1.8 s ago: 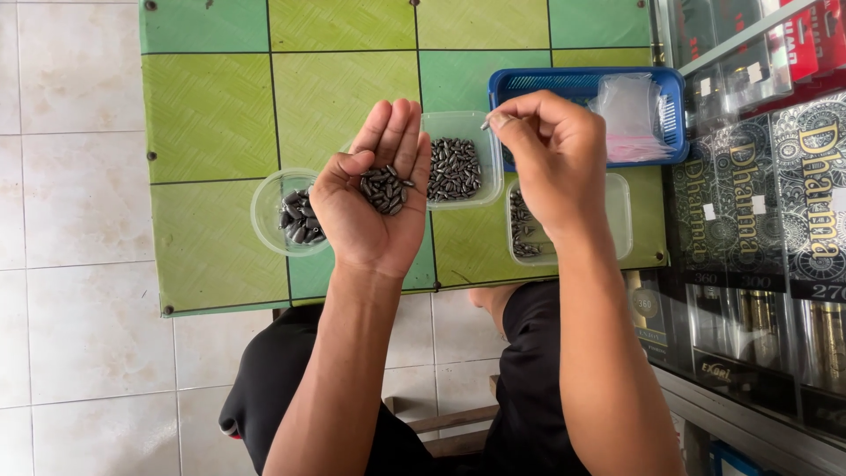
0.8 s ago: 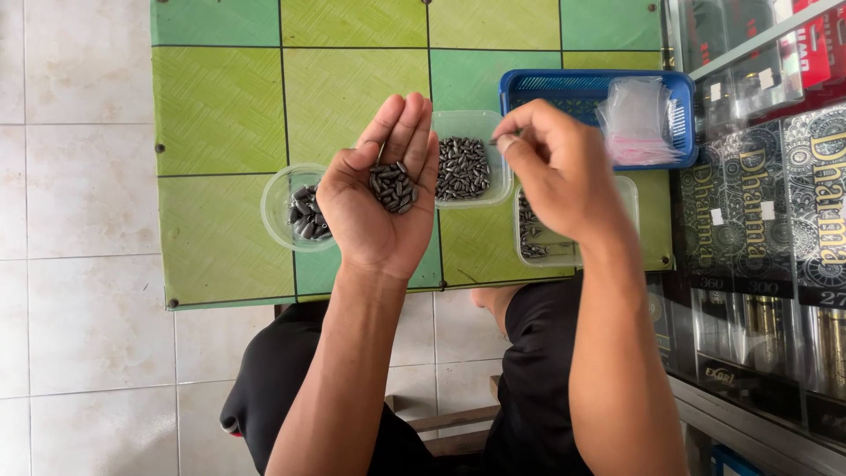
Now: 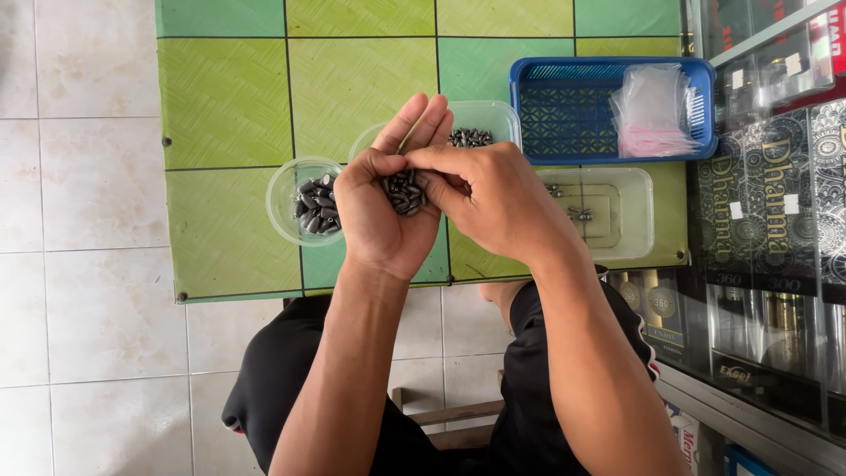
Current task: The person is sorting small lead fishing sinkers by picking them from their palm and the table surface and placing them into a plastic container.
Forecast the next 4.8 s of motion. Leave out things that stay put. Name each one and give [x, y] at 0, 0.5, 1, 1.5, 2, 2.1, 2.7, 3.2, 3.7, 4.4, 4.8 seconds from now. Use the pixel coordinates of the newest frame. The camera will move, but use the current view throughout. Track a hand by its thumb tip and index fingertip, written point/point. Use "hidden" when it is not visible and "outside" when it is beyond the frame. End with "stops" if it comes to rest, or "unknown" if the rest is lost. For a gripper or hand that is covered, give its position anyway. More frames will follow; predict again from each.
handful of small lead sinkers: [403, 192] [398, 195] [400, 187] [399, 191] [362, 194] [354, 196] [344, 203] [375, 173] [396, 161] [422, 173] [422, 166]
left hand: [403, 167]/[422, 101] [394, 168]/[420, 103] [399, 140]/[403, 89] [404, 165]/[404, 96] [366, 172]/[357, 106] [358, 171]/[346, 107] [343, 187]/[316, 106] [386, 147]/[382, 67] [403, 141]/[407, 61] [431, 157]/[437, 75] [429, 135]/[448, 61]
right hand: [426, 172]/[398, 166] [421, 191]/[404, 173] [502, 133]/[505, 129] [415, 184]/[403, 159] [370, 187]/[365, 179] [366, 185]/[363, 182] [349, 193]/[326, 186] [451, 122]/[458, 115] [420, 177]/[410, 129] [511, 151]/[506, 112] [445, 171]/[435, 151]

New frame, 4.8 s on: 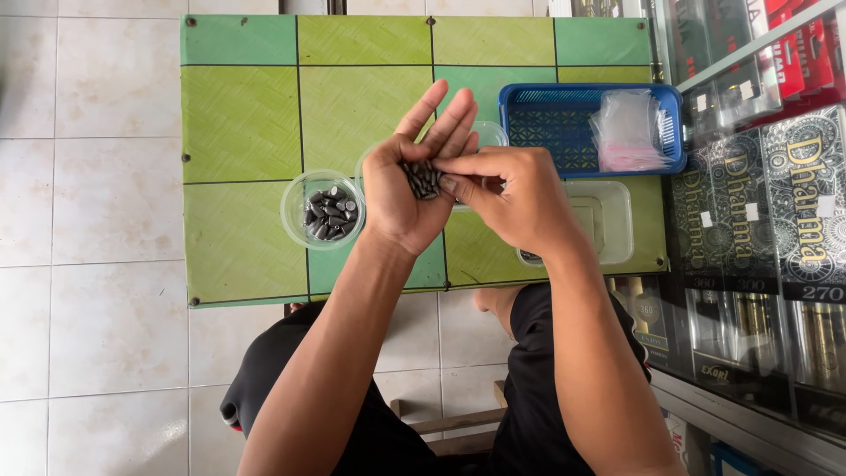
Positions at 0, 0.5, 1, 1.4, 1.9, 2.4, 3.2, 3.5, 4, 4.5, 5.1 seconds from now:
handful of small lead sinkers: [422, 178] [406, 178] [417, 185] [391, 173] [415, 183] [403, 179] [413, 187] [390, 188] [393, 188] [405, 186] [410, 186]
left hand: [428, 151]/[444, 88] [385, 124]/[426, 95] [402, 127]/[448, 107] [363, 116]/[412, 88] [389, 124]/[440, 104] [372, 119]/[419, 95] [414, 160]/[426, 101] [392, 163]/[397, 102] [378, 150]/[408, 106] [380, 139]/[420, 109] [381, 137]/[426, 108]
right hand: [442, 182]/[434, 165] [490, 161]/[481, 159] [435, 175]/[421, 171] [477, 155]/[477, 158] [439, 175]/[433, 183] [505, 134]/[494, 141] [519, 144]/[516, 164] [412, 209]/[402, 159] [426, 162]/[424, 171] [499, 134]/[491, 133] [453, 161]/[450, 171]

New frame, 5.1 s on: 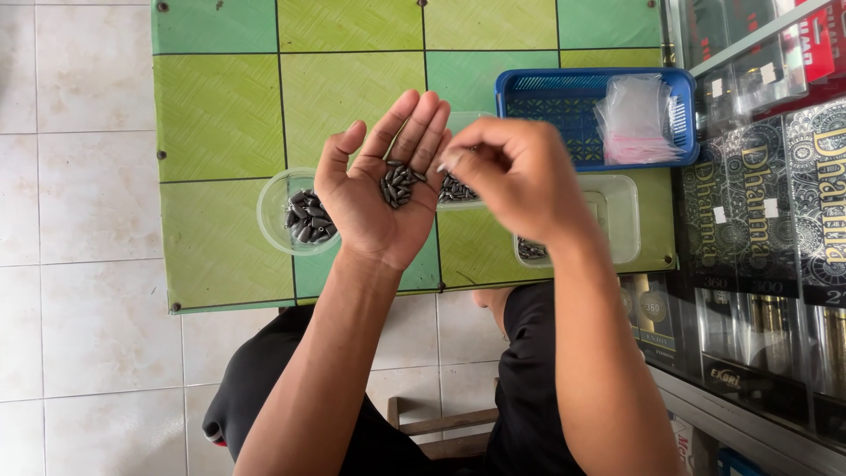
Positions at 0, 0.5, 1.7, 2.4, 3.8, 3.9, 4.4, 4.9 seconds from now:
handful of small lead sinkers: [398, 184] [401, 186] [427, 184] [405, 183] [408, 190] [410, 191] [405, 185] [400, 189]
small lead sinker: hidden hidden hidden hidden [433, 182] [436, 183] [497, 142] hidden
left hand: [363, 130]/[415, 97] [368, 128]/[425, 100] [397, 123]/[449, 98] [363, 125]/[417, 94] [357, 125]/[426, 93] [361, 125]/[433, 91] [353, 120]/[417, 88] [358, 126]/[421, 96]
right hand: [443, 157]/[441, 168] [424, 181]/[392, 148] [442, 182]/[433, 164] [471, 164]/[461, 141] [443, 189]/[425, 179] [446, 192]/[436, 182] [504, 133]/[499, 148] [418, 191]/[406, 173]

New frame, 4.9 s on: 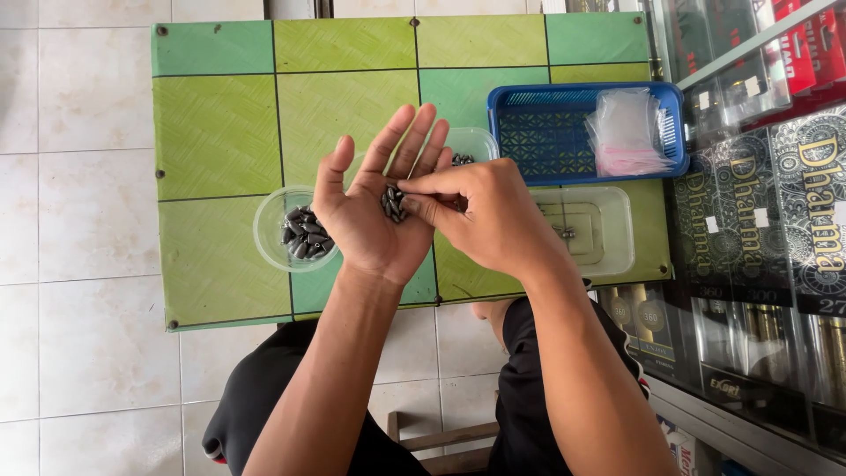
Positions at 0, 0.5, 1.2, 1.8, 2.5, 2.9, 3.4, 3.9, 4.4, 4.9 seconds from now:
handful of small lead sinkers: [393, 202] [372, 205] [379, 207] [384, 202] [371, 203] [384, 201] [392, 188] [418, 185] [392, 186] [389, 191]
left hand: [349, 142]/[411, 113] [323, 146]/[382, 119] [334, 150]/[395, 121] [331, 145]/[393, 114] [318, 145]/[384, 113] [331, 145]/[395, 113] [339, 129]/[402, 93] [366, 125]/[430, 90] [338, 127]/[403, 93] [338, 130]/[403, 95]
right hand: [410, 204]/[398, 187] [449, 161]/[457, 165] [398, 208]/[386, 198] [406, 217]/[397, 177] [471, 155]/[472, 159] [402, 214]/[388, 185] [469, 165]/[468, 155] [441, 190]/[431, 180] [454, 179]/[458, 145] [410, 188]/[410, 182]

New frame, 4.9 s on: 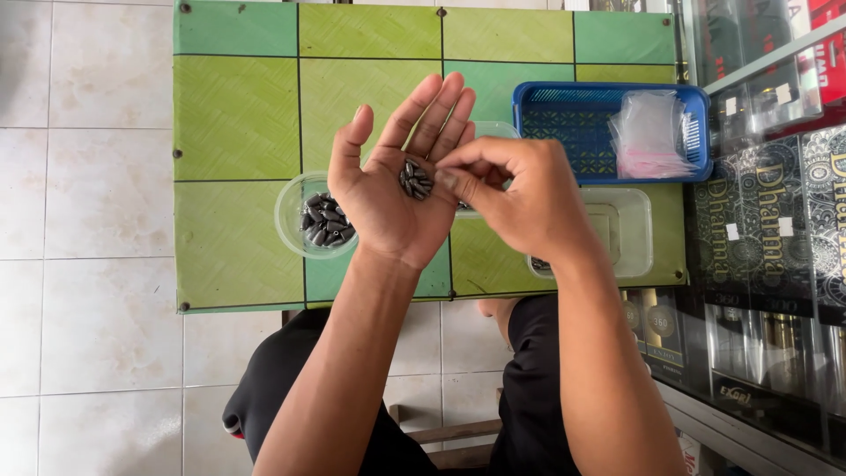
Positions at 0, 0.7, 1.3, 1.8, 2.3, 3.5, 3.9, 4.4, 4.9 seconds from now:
left hand: [369, 113]/[436, 82] [375, 120]/[440, 95] [372, 119]/[436, 93] [378, 120]/[442, 93] [386, 120]/[452, 91] [378, 116]/[440, 89] [368, 117]/[431, 89] [374, 121]/[438, 96] [365, 117]/[427, 87]
right hand: [435, 178]/[435, 172] [428, 195]/[408, 169] [512, 132]/[509, 103] [510, 145]/[505, 137] [447, 195]/[425, 166] [448, 194]/[447, 187] [463, 178]/[479, 147] [431, 188]/[421, 185] [476, 161]/[490, 140]

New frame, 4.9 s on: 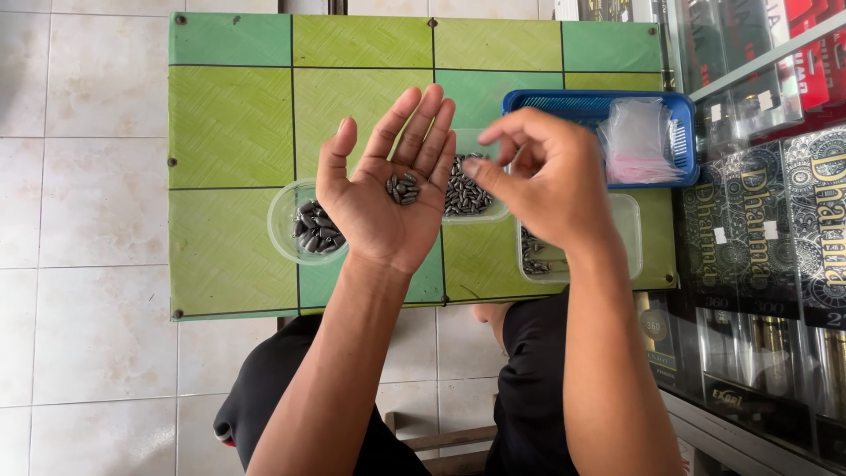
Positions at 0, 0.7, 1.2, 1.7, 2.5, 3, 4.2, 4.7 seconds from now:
handful of small lead sinkers: [402, 188] [398, 187] [400, 186] [404, 189] [360, 194] [312, 207] [404, 194] [410, 197]
left hand: [355, 125]/[416, 96] [349, 120]/[412, 92] [350, 123]/[417, 91] [356, 121]/[420, 94] [292, 130]/[365, 94] [230, 148]/[306, 100] [353, 129]/[422, 101] [361, 131]/[424, 106]
right hand: [465, 167]/[478, 147] [470, 151]/[485, 161] [414, 201]/[396, 170] [448, 176]/[445, 175] [378, 196]/[376, 192] [347, 237]/[317, 171] [422, 212]/[403, 166] [449, 171]/[445, 175]

